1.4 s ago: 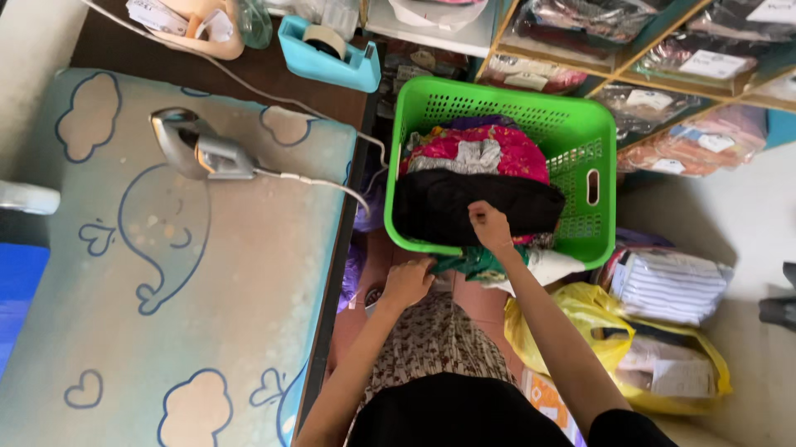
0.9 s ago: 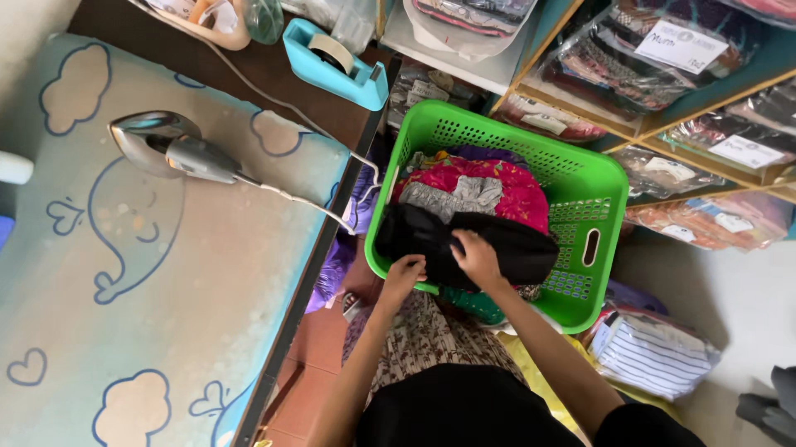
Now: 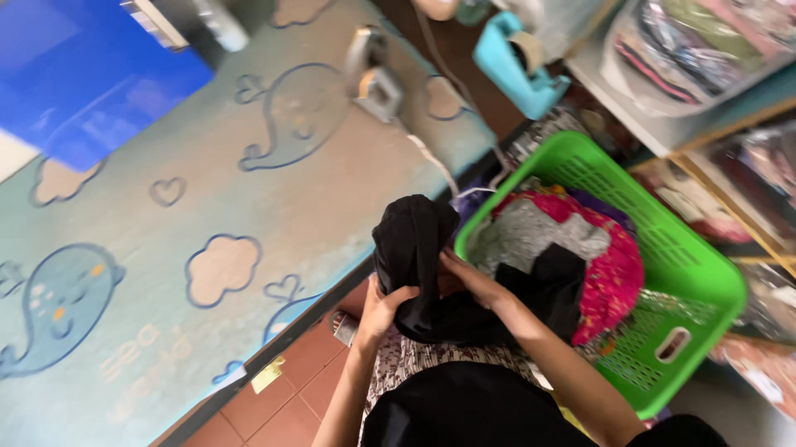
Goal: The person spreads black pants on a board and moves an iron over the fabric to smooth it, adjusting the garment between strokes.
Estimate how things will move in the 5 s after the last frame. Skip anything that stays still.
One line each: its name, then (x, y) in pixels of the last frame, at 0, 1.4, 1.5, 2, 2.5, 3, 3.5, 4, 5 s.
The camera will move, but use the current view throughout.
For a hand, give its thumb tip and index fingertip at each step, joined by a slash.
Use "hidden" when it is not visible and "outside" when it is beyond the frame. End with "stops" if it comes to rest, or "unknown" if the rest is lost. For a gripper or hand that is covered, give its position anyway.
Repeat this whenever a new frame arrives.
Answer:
black pants: (454, 292) (183, 260) (186, 262) (163, 287) (183, 275) (218, 291) (190, 299) (188, 288) (176, 314)
left hand: (420, 288)/(414, 280) (227, 308)/(232, 326) (238, 311)/(237, 321) (157, 384)/(176, 378) (184, 349)/(184, 356) (179, 397)/(184, 397) (114, 320)/(96, 318) (72, 294)/(66, 295) (109, 370)/(104, 359)
right hand: (435, 247)/(442, 247) (242, 276)/(282, 278) (253, 308)/(290, 295) (173, 356)/(186, 348) (231, 283)/(265, 261) (282, 297)/(313, 269) (211, 235)/(240, 214) (195, 179)/(206, 164) (261, 275)/(242, 279)

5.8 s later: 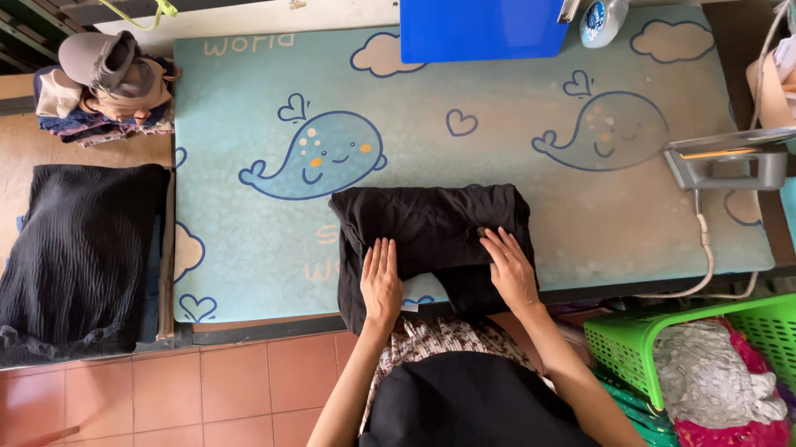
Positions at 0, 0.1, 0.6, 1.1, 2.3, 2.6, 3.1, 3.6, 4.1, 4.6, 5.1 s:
black pants: (435, 242) (436, 244) (435, 245) (442, 246) (439, 246) (437, 248) (443, 266) (543, 312) (607, 348) (650, 334) (600, 332)
left hand: (389, 270)/(392, 241) (388, 273)/(392, 243) (414, 250)/(425, 211) (433, 254)/(438, 198) (425, 261)/(435, 222) (425, 263)/(427, 212) (464, 281)/(412, 224) (534, 329)/(545, 299) (548, 358)/(531, 314) (633, 344)/(595, 304) (575, 345)/(557, 305)
right hand: (498, 259)/(481, 238) (495, 259)/(482, 236) (485, 224)/(458, 218) (461, 238)/(451, 220) (469, 245)/(450, 223) (444, 254)/(430, 226) (478, 254)/(462, 246) (602, 303)/(604, 287) (674, 343)/(684, 328) (718, 320)/(719, 307) (677, 310)/(680, 297)

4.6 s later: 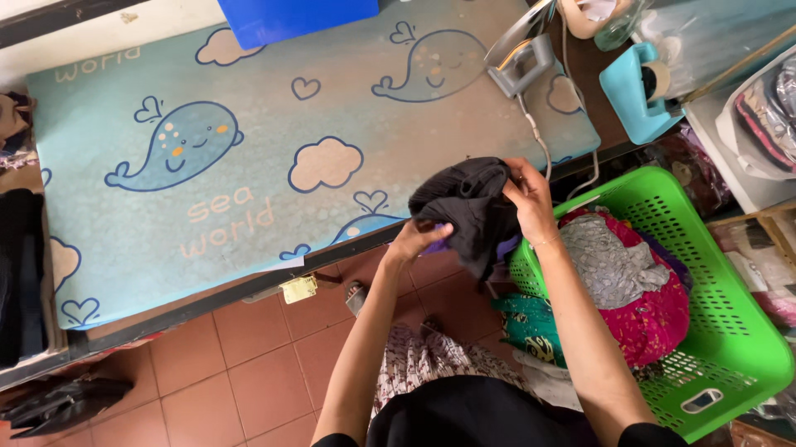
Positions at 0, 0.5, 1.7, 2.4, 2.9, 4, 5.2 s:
black pants: (469, 211) (441, 228) (423, 228) (438, 231) (452, 242) (273, 173) (181, 158)
left hand: (463, 226)/(444, 210) (406, 237)/(394, 212) (355, 218)/(323, 182) (368, 232)/(372, 228) (386, 245)/(397, 223) (149, 166)/(139, 157) (70, 168)/(71, 178)
right hand: (495, 173)/(494, 162) (506, 193)/(504, 180) (490, 193)/(486, 182) (493, 183)/(495, 173) (510, 205)/(508, 191) (224, 60)/(227, 52) (181, 97)/(200, 98)

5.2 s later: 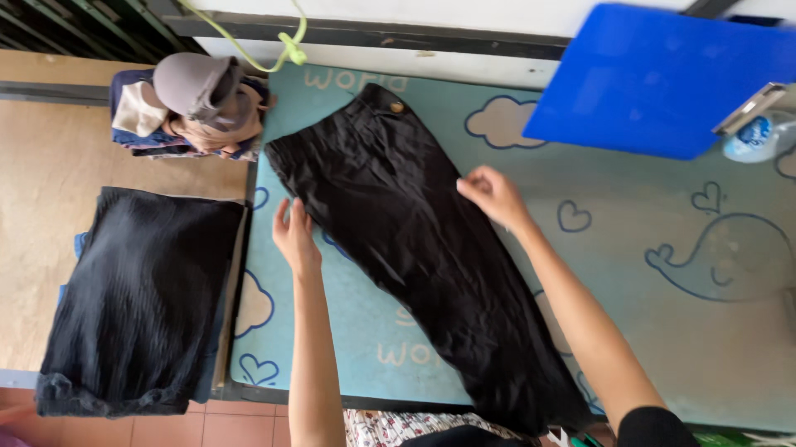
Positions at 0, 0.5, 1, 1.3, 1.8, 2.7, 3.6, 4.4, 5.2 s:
black pants: (417, 242) (432, 260) (485, 307) (514, 323) (552, 294) (523, 280) (519, 319) (491, 323) (500, 333)
left hand: (296, 200)/(285, 200) (450, 353)/(445, 350) outside/(541, 412) (638, 441)/(599, 402) (682, 409)/(663, 386) (374, 230)/(362, 231) (326, 323)/(326, 318) (282, 347)/(238, 362) (648, 402)/(683, 374)
right hand: (457, 184)/(466, 181) (542, 373)/(553, 373) (599, 393)/(596, 378) (634, 368)/(626, 357) (739, 374)/(734, 327) (645, 379)/(645, 346) (562, 340)/(558, 309) (359, 241)/(364, 219) (747, 357)/(765, 341)

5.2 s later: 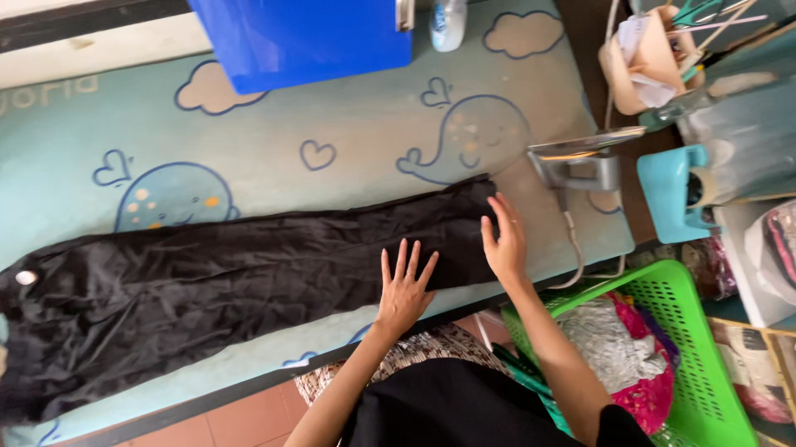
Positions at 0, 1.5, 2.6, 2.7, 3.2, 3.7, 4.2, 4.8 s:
black pants: (255, 283) (262, 275) (308, 255) (308, 255) (260, 276) (260, 277) (311, 264) (310, 260)
left hand: (434, 290)/(438, 253) (308, 256)/(299, 239) (110, 335)/(87, 334) (112, 342)/(62, 344) (394, 302)/(393, 287) (457, 277)/(466, 269) (509, 263)/(517, 260) (477, 240)/(482, 211)
right hand: (486, 216)/(489, 197) (438, 218)/(438, 226) (221, 293)/(218, 282) (240, 286)/(238, 277) (467, 193)/(469, 187) (480, 183)/(492, 185) (517, 145)/(523, 146) (520, 164)/(529, 163)

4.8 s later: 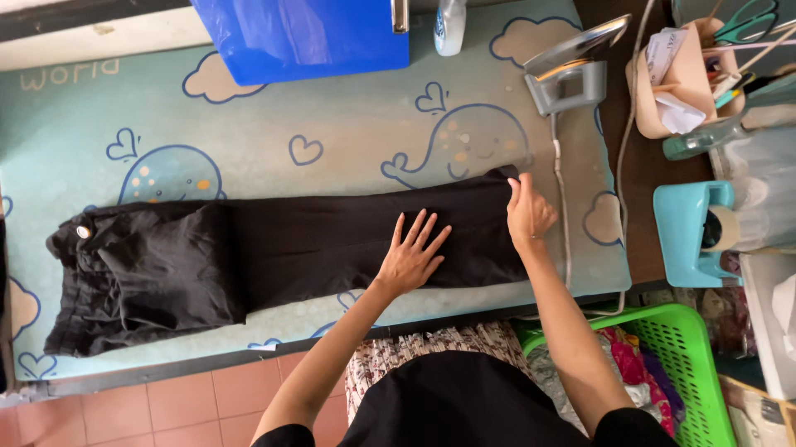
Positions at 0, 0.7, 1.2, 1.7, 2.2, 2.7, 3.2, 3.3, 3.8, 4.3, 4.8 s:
gray clothes iron: (570, 76) (570, 76) (570, 76) (570, 76) (570, 76) (582, 96) (564, 182) (565, 168) (458, 199) (466, 196) (447, 187)
left hand: (445, 255)/(452, 227) (484, 217)/(488, 185) (500, 298)/(511, 262) (496, 301)/(509, 283) (464, 280)/(472, 239) (506, 296)/(519, 264) (500, 311)/(515, 283) (499, 304)/(512, 274) (427, 280)/(391, 246) (425, 281)/(389, 246) (400, 300)/(388, 269)
right hand: (511, 182)/(522, 181) (525, 271)/(525, 241) (518, 205)/(530, 211) (470, 218)/(471, 186) (542, 162)/(571, 144) (591, 94)/(602, 104) (552, 151)/(577, 169) (552, 136)/(582, 151) (440, 215)/(453, 195) (448, 205)/(463, 186) (423, 192)/(446, 178)

